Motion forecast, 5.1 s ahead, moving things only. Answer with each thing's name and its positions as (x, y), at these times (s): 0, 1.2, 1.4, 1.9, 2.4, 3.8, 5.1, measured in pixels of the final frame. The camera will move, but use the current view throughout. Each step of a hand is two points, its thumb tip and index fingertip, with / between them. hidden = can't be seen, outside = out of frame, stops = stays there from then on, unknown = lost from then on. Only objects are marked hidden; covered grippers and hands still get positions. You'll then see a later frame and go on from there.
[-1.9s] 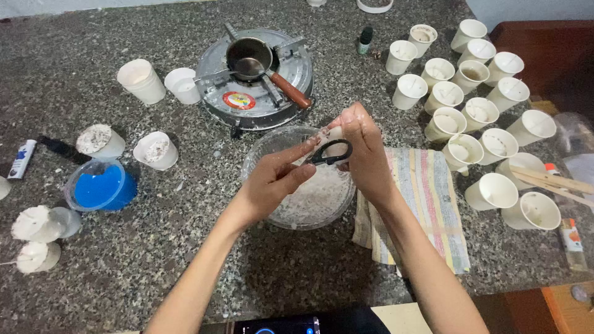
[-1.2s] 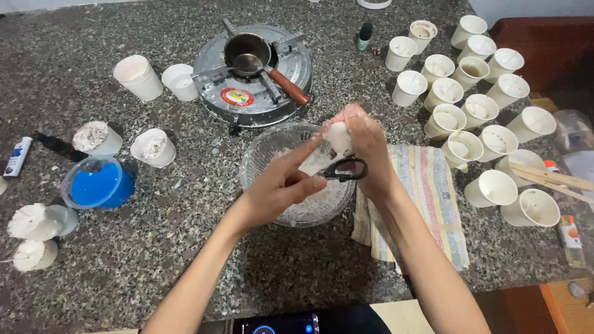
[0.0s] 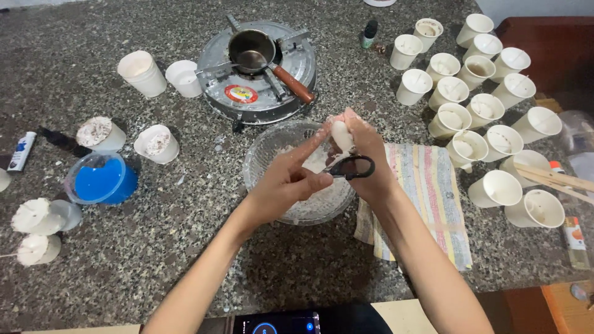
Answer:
black-handled scissors: (333, 170) (332, 168) (323, 159) (328, 170) (326, 164) (326, 169) (326, 163)
left hand: (330, 178)/(329, 128) (328, 176)/(327, 130) (319, 168)/(323, 130) (325, 177)/(325, 126) (319, 176)/(322, 134) (323, 178)/(322, 132) (320, 172)/(321, 133)
right hand: (347, 110)/(341, 130) (326, 121)/(337, 142) (329, 135)/(342, 148) (340, 125)/(329, 129) (334, 120)/(333, 124) (332, 118)/(332, 138) (333, 123)/(323, 140)

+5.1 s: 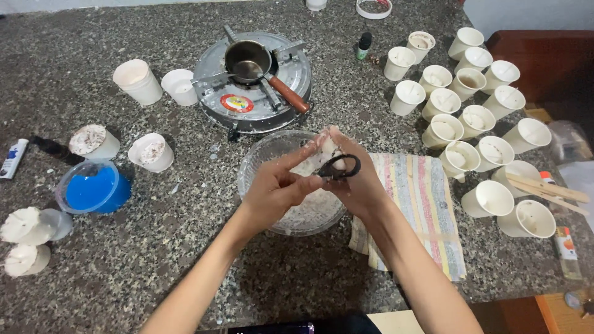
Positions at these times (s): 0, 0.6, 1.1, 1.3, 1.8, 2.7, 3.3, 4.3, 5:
black-handled scissors: (323, 173) (294, 159) (302, 155) (300, 154) (301, 151) (322, 164) (318, 160) (324, 166) (317, 157)
left hand: (317, 182)/(318, 142) (285, 150)/(307, 138) (301, 164)/(296, 158) (301, 164)/(298, 153) (293, 153)/(305, 144) (314, 175)/(317, 137) (317, 168)/(319, 138) (317, 177)/(317, 142) (313, 165)/(317, 142)
right hand: (331, 133)/(321, 149) (324, 137)/(327, 138) (321, 140)/(328, 139) (320, 141)/(329, 138) (330, 137)/(333, 129) (330, 132)/(329, 144) (326, 131)/(324, 158) (327, 143)/(334, 165) (332, 136)/(327, 149)

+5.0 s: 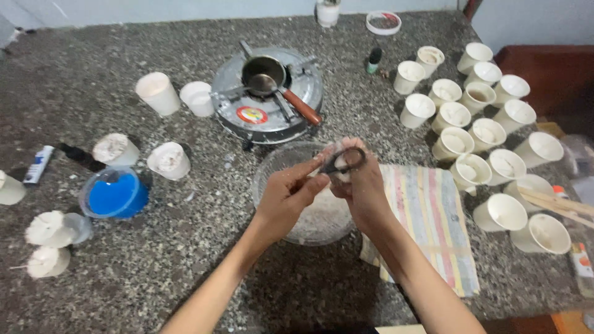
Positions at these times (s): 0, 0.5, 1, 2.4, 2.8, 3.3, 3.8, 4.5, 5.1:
black-handled scissors: (329, 168) (320, 173) (321, 172) (316, 167) (314, 162) (309, 160) (322, 174) (337, 189) (341, 190)
white wax piece: (340, 158) (334, 164) (334, 164) (334, 168) (339, 161) (346, 153) (342, 151) (346, 155) (348, 158)
left hand: (325, 176)/(328, 154) (320, 176)/(317, 156) (319, 178)/(321, 159) (313, 173)/(320, 161) (311, 169)/(318, 161) (296, 155)/(322, 155) (321, 181)/(326, 147) (328, 200)/(327, 151) (338, 198)/(333, 153)
right hand: (343, 148)/(338, 161) (333, 164)/(330, 157) (337, 167)/(327, 157) (338, 155)/(334, 154) (347, 145)/(340, 146) (350, 142)/(351, 139) (351, 151)/(349, 137) (357, 138)/(352, 136) (347, 139)/(338, 150)

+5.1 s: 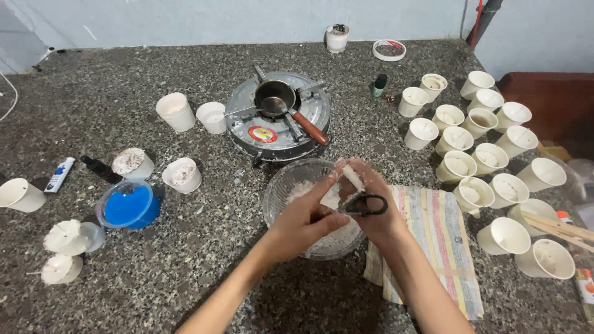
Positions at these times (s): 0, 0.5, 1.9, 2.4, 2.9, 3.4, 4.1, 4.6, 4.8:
black-handled scissors: (345, 209) (344, 202) (332, 190) (349, 217) (350, 215) (347, 208) stops
left hand: (342, 217)/(338, 173) (343, 214)/(342, 172) (329, 200)/(332, 177) (347, 221)/(341, 171) (341, 221)/(335, 178) (342, 216)/(336, 176) (340, 204)/(345, 174) (342, 214)/(345, 178) (341, 210)/(345, 175)
right hand: (352, 160)/(343, 170) (357, 163)/(346, 169) (343, 175)/(350, 194) (342, 173)/(350, 191) (341, 174)/(341, 191) (342, 174)/(332, 187) (344, 176)/(333, 191) (359, 176)/(349, 161) (369, 183)/(364, 160)

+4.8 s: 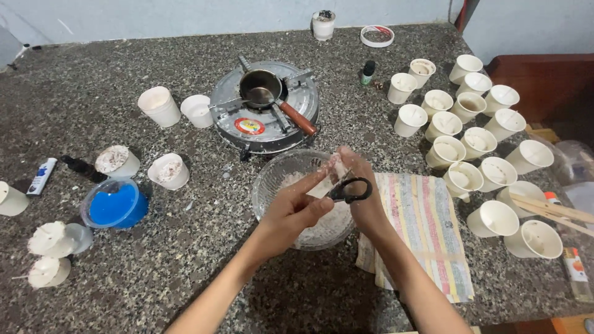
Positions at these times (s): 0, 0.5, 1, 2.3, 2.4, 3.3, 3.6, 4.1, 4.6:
black-handled scissors: (333, 194) (327, 191) (313, 169) (311, 179) (319, 190) (314, 186) (318, 191) (323, 193) (324, 187)
white wax piece: (340, 170) (336, 170) (331, 171) (332, 167) (332, 162) (324, 164) (330, 164) stops
left hand: (330, 200)/(333, 165) (323, 198)/(329, 166) (310, 177)/(317, 159) (310, 187)/(317, 163) (319, 198)/(321, 165) (313, 192)/(316, 155) (316, 198)/(318, 164) (320, 203)/(321, 162) (322, 198)/(321, 169)
right hand: (359, 171)/(353, 149) (345, 145)/(343, 166) (338, 152)/(328, 153) (339, 145)/(337, 176) (340, 142)/(334, 168) (332, 154)/(332, 173) (336, 152)/(335, 174) (338, 146)/(337, 175) (331, 146)/(336, 175)

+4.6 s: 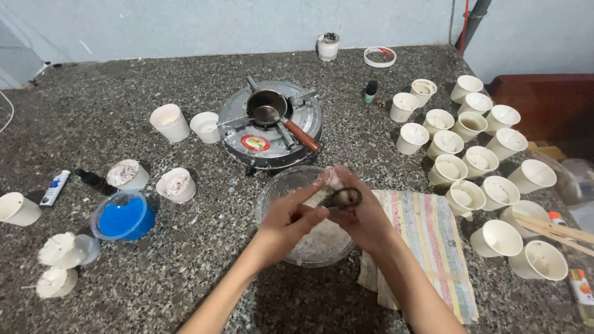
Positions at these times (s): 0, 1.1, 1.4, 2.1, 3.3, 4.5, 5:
black-handled scissors: (327, 202) (328, 208) (326, 209) (319, 196) (336, 213) (332, 207) (328, 201)
left hand: (325, 213)/(325, 184) (324, 216)/(320, 174) (323, 218)/(328, 180) (317, 205)/(324, 180) (334, 220)/(332, 176) (328, 214)/(324, 170) (320, 207)/(320, 171)
right hand: (335, 162)/(339, 190) (344, 170)/(339, 185) (357, 166)/(347, 172) (346, 167)/(344, 186) (347, 166)/(350, 189) (335, 168)/(323, 183) (335, 173)/(321, 202)

